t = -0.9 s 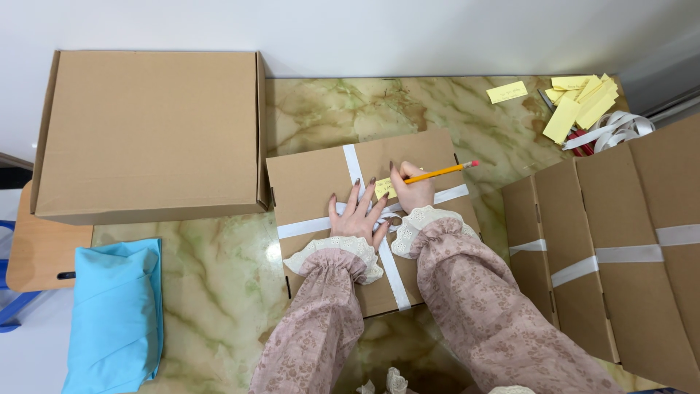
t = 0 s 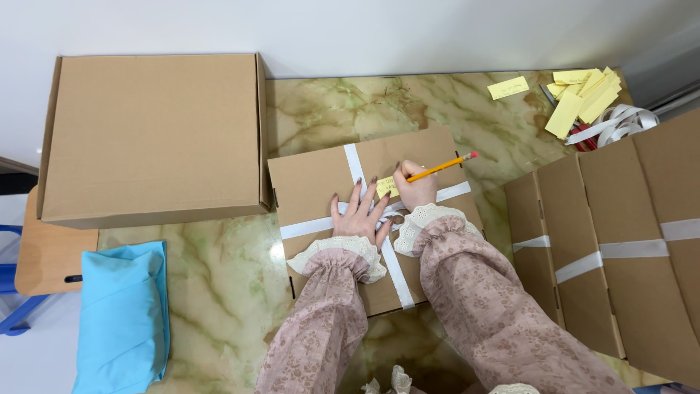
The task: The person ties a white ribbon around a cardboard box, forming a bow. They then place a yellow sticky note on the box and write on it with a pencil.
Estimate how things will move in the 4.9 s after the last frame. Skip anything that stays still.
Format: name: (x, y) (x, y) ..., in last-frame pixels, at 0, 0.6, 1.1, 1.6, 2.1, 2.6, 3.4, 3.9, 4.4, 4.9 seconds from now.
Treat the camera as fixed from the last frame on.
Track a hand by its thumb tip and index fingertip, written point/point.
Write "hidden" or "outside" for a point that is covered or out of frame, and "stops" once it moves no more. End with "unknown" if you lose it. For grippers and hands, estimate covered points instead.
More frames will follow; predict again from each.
orange pencil: (440, 167) (446, 169) (445, 168) (493, 146) (489, 148) (485, 153) stops
yellow sticky note: (388, 187) (390, 186) (389, 186) (405, 181) (405, 181) (405, 180) (406, 188) (408, 196) stops
right hand: (396, 166)/(405, 184) (399, 164)/(406, 182) (399, 166)/(405, 183) (451, 141)/(449, 155) (474, 167)/(483, 170) (428, 171)/(427, 152) (423, 182)/(420, 176) (425, 188)/(420, 184) (420, 187)/(417, 182) (427, 187)/(423, 182)

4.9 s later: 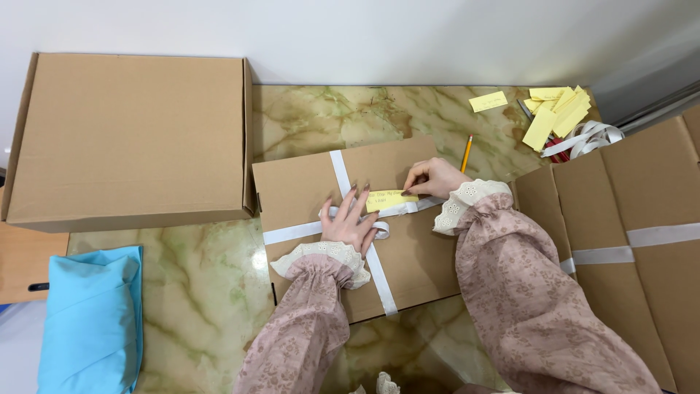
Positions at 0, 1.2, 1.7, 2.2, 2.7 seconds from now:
cardboard box with white ribbon bow: (361, 230) (361, 230) (365, 230) (360, 230) (358, 174)
left hand: (375, 229)/(376, 217) (324, 253)/(291, 216) (314, 284)/(263, 257) (333, 332)/(274, 278) (335, 260)/(300, 205)
right hand: (410, 195)/(406, 190) (428, 234)/(467, 200) (431, 249)/(451, 234) (443, 305)/(475, 247) (423, 246)/(460, 198)

